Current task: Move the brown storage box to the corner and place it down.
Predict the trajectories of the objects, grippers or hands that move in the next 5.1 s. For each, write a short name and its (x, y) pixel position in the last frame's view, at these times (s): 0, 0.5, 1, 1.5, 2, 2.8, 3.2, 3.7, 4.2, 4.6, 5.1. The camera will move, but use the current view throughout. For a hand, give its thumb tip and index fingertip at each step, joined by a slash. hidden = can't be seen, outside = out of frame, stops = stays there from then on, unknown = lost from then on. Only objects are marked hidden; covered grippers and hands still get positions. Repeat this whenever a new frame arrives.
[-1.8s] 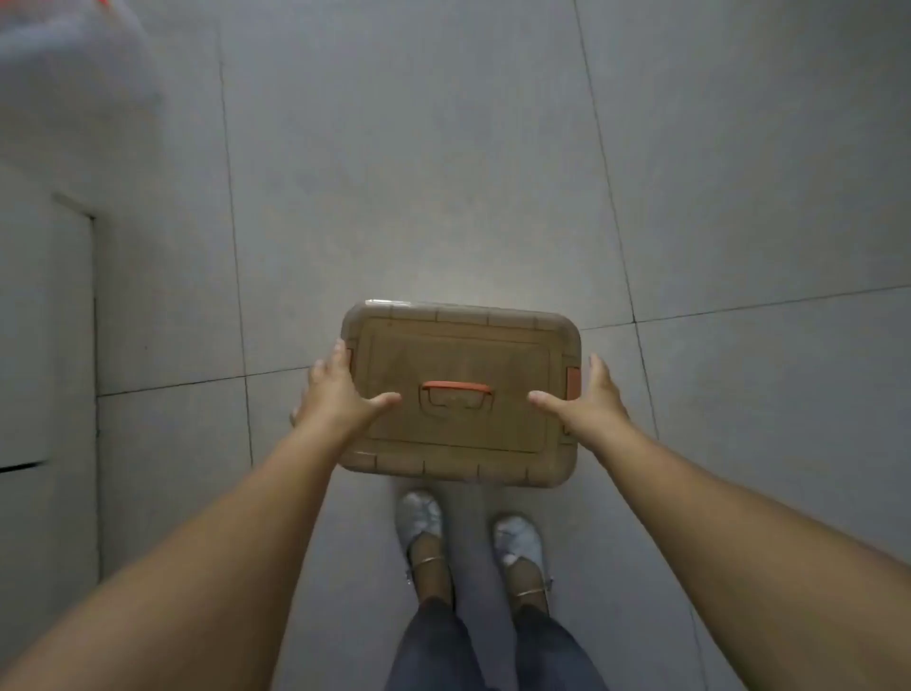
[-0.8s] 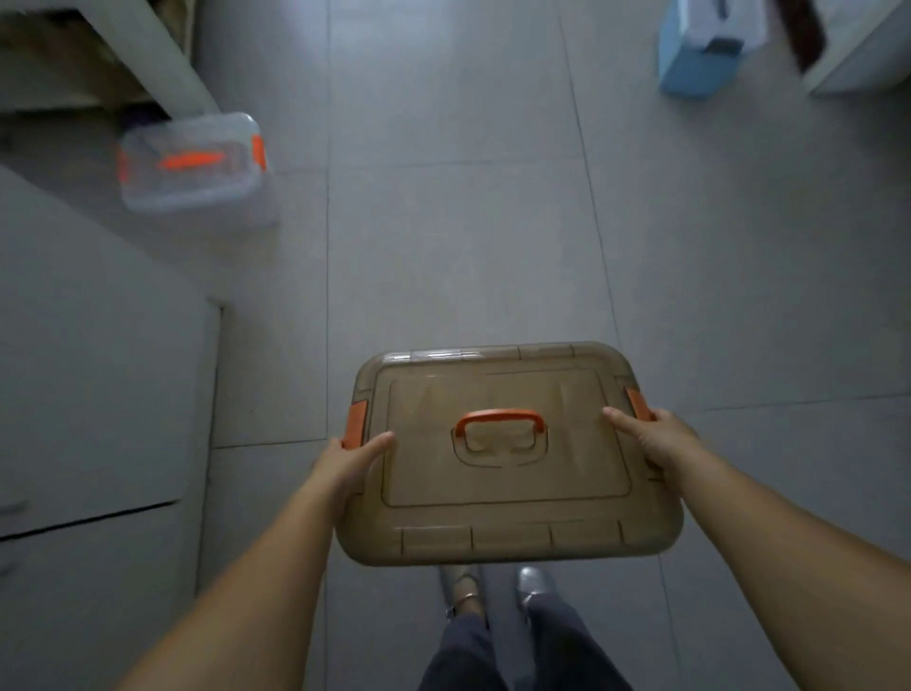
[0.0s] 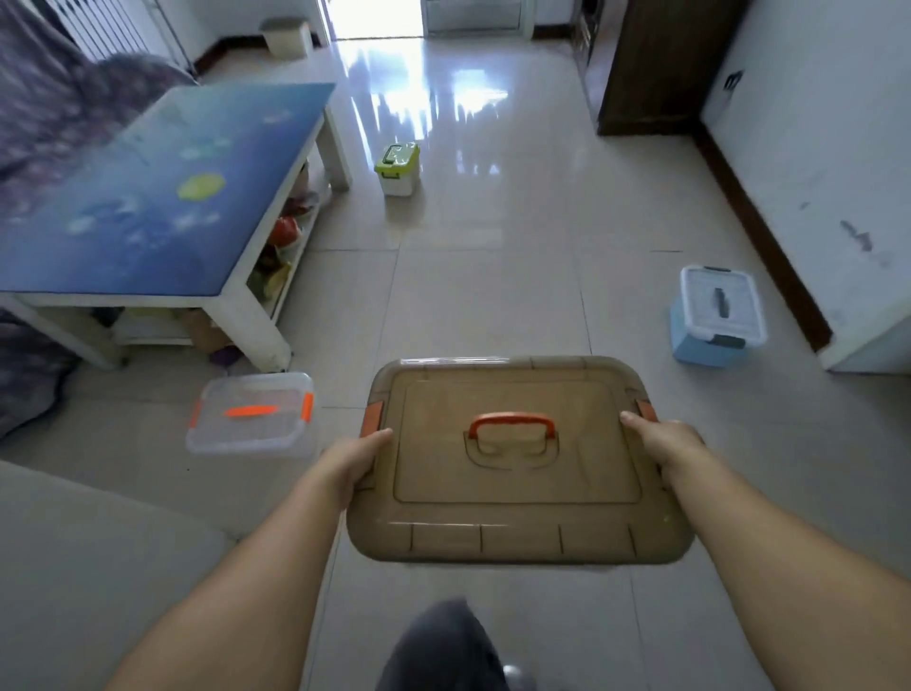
brown-lidded storage box with orange handle: (515, 459) (501, 228) (520, 111) (498, 46) (481, 10) outside outside outside outside outside outside
left hand: (394, 429)/(393, 453) (413, 204)/(419, 224) (454, 89)/(454, 111) (450, 34)/(445, 56) outside/(435, 19) outside outside outside outside outside outside
right hand: (616, 408)/(645, 429) (575, 194)/(592, 220) (576, 79)/(581, 108) (542, 24)/(550, 41) outside/(521, 9) outside outside outside outside outside outside

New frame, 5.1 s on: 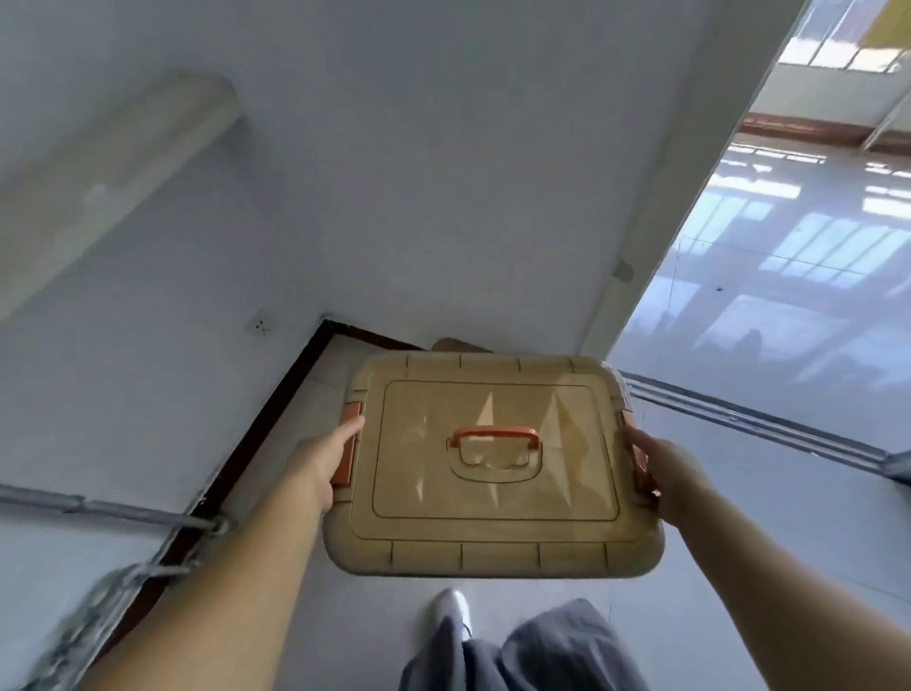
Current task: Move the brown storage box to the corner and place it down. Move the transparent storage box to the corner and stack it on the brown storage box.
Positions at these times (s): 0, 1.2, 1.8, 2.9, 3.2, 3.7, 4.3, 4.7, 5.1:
brown-lidded storage box with orange handle: (494, 463) (479, 357) (478, 356) (477, 352) (477, 352) (477, 352) hidden hidden hidden
left hand: (371, 411)/(366, 442) (417, 349)/(418, 339) (410, 355)/(402, 352) (464, 370)/(456, 345) (532, 402)/(538, 385) outside/(861, 671) unknown
right hand: (617, 419)/(616, 446) (546, 366)/(554, 372) (545, 395)/(563, 394) (552, 433)/(577, 438) (618, 525)/(646, 540) outside unknown

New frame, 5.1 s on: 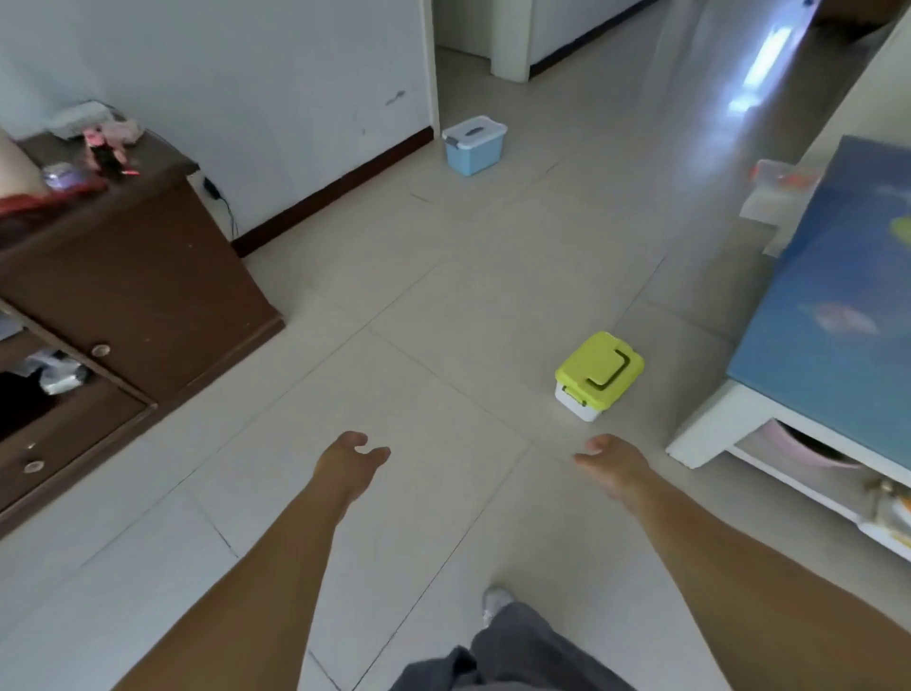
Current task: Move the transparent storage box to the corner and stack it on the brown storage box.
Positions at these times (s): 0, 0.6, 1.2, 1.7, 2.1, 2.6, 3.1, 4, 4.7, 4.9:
transparent storage box with orange handle: (779, 192) (779, 192) (779, 192) (779, 192) (779, 192) (779, 192) (779, 192) (785, 158) (781, 55) (756, 42)
left hand: (387, 447)/(368, 439) (435, 227)/(424, 233) (552, 122)/(541, 130) (645, 86)/(635, 96) (724, 68)/(714, 77) (780, 73)/(768, 83) (776, 131)/(767, 138) (757, 142)/(741, 147) (743, 45)/(733, 55) (724, 31)/(716, 40)
right hand: (576, 455)/(586, 445) (556, 248)/(567, 253) (628, 155)/(636, 167) (705, 109)/(714, 123) (763, 94)/(769, 108) (824, 91)/(827, 103) (834, 141)/(838, 150) (824, 154)/(824, 160) (815, 49)/(815, 49) (782, 34)/(781, 41)

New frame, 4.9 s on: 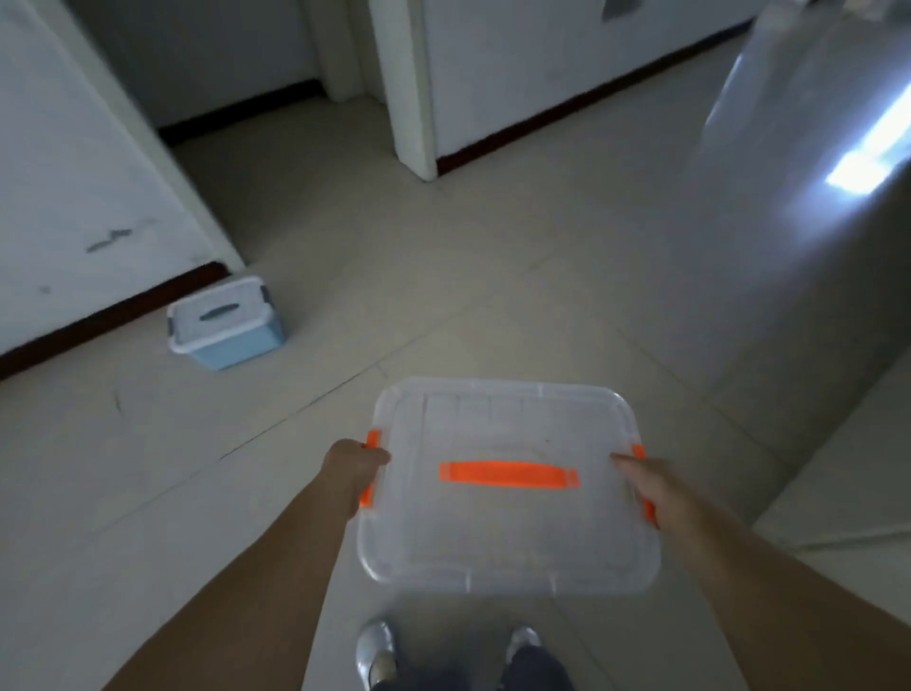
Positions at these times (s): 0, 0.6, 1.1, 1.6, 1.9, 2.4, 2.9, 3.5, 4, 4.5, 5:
transparent storage box with orange handle: (508, 484) outside outside outside outside hidden hidden hidden hidden hidden hidden
left hand: (388, 462)/(383, 462) outside outside outside unknown
right hand: (606, 463)/(605, 473) (102, 467)/(123, 474) outside outside outside unknown

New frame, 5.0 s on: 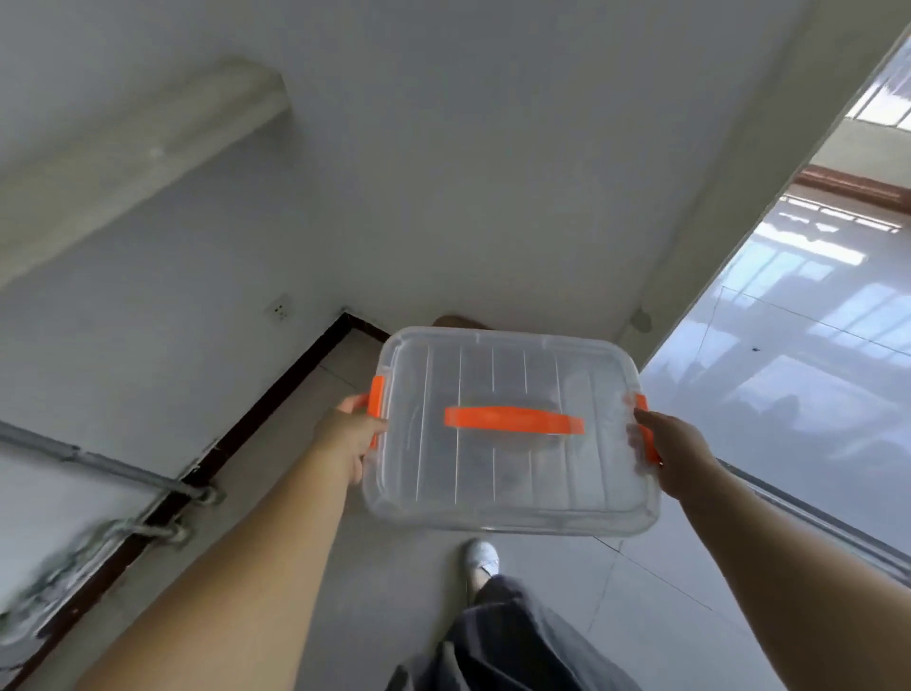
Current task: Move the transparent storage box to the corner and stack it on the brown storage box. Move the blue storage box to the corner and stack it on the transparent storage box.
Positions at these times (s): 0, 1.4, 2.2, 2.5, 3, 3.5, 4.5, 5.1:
transparent storage box with orange handle: (512, 430) (468, 331) (474, 334) (478, 339) (479, 342) (480, 352) hidden hidden
left hand: (389, 424)/(377, 394) (401, 312)/(413, 297) (402, 326)/(414, 310) (400, 332)/(416, 316) (399, 339)/(404, 328) (443, 386)/(449, 358) outside unknown
right hand: (633, 412)/(629, 418) (552, 370)/(560, 373) (547, 384)/(560, 395) (543, 392)/(568, 405) (547, 401)/(573, 410) (597, 471)/(608, 476) outside unknown

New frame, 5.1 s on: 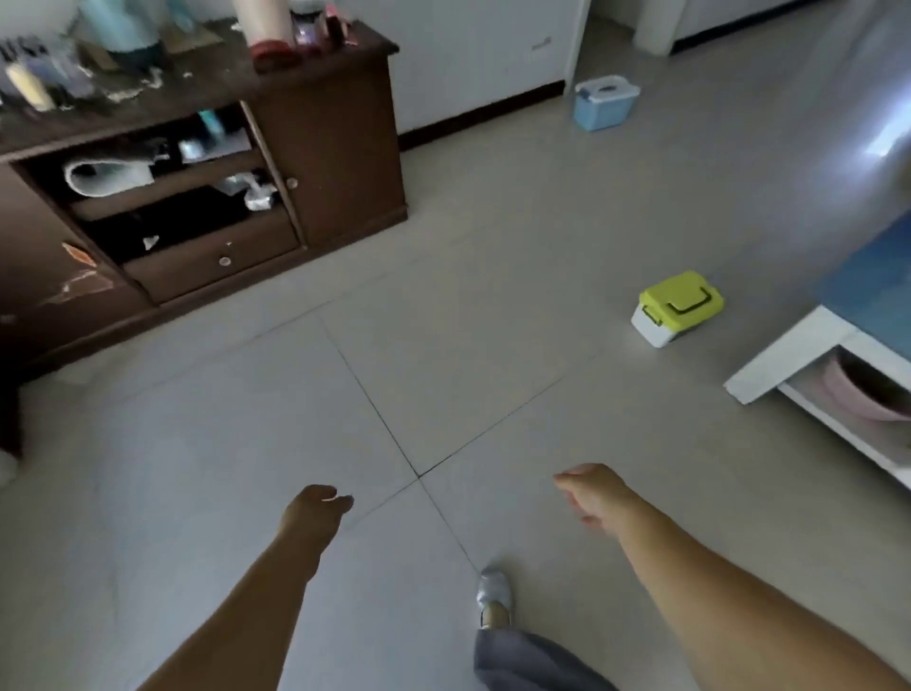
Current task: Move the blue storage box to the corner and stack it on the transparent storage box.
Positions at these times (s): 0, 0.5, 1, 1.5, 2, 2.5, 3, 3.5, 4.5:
left hand: (351, 499)/(338, 492) (397, 246)/(393, 254) (454, 141)/(452, 144) (535, 58)/(530, 67) (593, 25)/(589, 35) (626, 2)/(623, 9) (619, 3)/(617, 8) (604, 37)/(601, 44) (594, 91)/(586, 100)
right hand: (553, 477)/(553, 484) (537, 265)/(538, 267) (549, 168)/(552, 181) (599, 74)/(598, 82) (645, 39)/(643, 50) (676, 12)/(674, 17) (662, 3)/(662, 0) (642, 38)/(643, 35) (624, 84)/(629, 91)

